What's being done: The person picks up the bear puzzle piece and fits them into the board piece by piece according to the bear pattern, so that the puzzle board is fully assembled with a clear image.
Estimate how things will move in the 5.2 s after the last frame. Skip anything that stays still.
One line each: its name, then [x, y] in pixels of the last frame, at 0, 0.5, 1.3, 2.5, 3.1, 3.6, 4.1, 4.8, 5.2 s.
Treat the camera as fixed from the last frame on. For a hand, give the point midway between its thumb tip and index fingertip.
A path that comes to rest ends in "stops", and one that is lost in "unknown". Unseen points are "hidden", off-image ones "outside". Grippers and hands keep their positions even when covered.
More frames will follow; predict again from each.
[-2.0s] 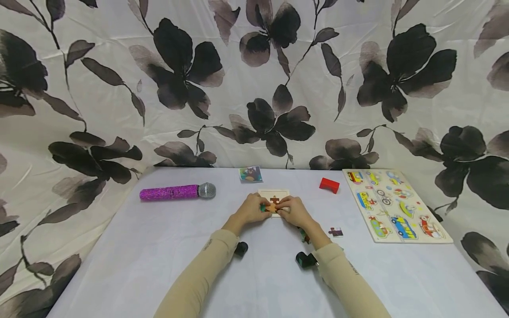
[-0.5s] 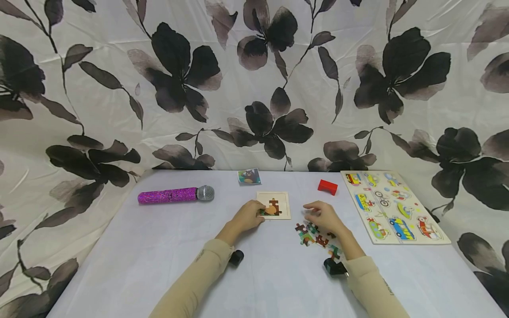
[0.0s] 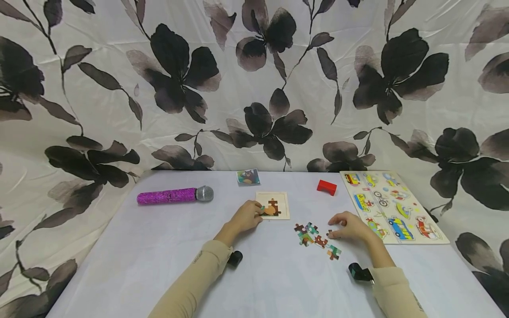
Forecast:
dark purple-brown corner puzzle piece: [331, 234] [330, 232] [304, 196] [289, 191] [281, 194] stops
right hand: [320, 229] [320, 227] [298, 193] [282, 186] [274, 192] [272, 197] stops

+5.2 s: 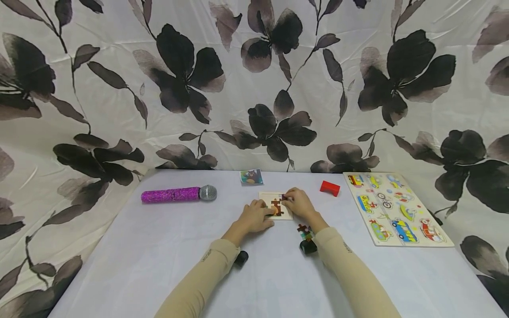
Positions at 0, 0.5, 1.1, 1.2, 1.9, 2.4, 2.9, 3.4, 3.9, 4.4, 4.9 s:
teal corner puzzle piece: [314, 228] [314, 228] [314, 228] [314, 228] [314, 228] [312, 228] [316, 226] [318, 227] [321, 215] [312, 194] [303, 187]
right hand: [275, 198] [274, 199] [279, 204] [282, 204] [301, 225] [301, 228] [306, 225] [308, 228] [310, 218] [302, 192] [293, 190]

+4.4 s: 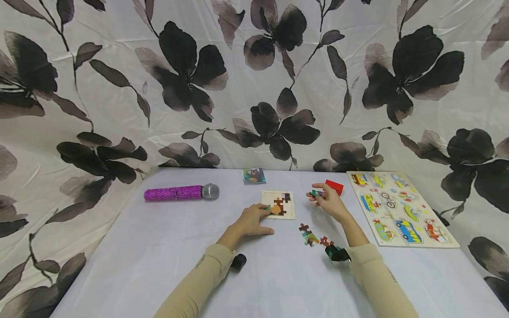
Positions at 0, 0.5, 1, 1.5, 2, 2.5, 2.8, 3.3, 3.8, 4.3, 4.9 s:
teal corner puzzle piece: [315, 193] [306, 186] [301, 189] [293, 199] [285, 207] stops
right hand: [305, 191] [296, 189] [294, 187] [285, 196] [276, 205] [275, 210] [274, 210] [275, 212] [277, 213] [274, 210] [275, 214]

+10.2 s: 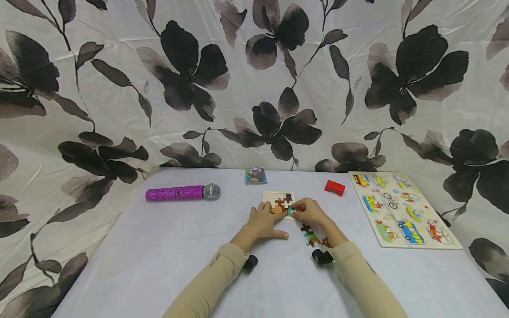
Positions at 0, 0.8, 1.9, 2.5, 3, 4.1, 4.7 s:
left hand: [280, 223] [281, 225] [281, 223] [282, 224] [281, 226] [263, 212] [264, 211]
right hand: [283, 210] [284, 210] [284, 210] [286, 213] [283, 214] [289, 218] [295, 233]

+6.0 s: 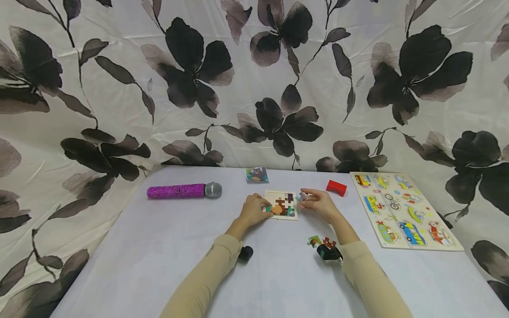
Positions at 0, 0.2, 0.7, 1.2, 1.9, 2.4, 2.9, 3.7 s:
brown and teal edge puzzle piece: [304, 196] [301, 195] [296, 193] [294, 196] [289, 201] stops
right hand: [293, 196] [292, 194] [289, 191] [288, 191] [285, 198] [282, 199] [282, 201] [282, 209]

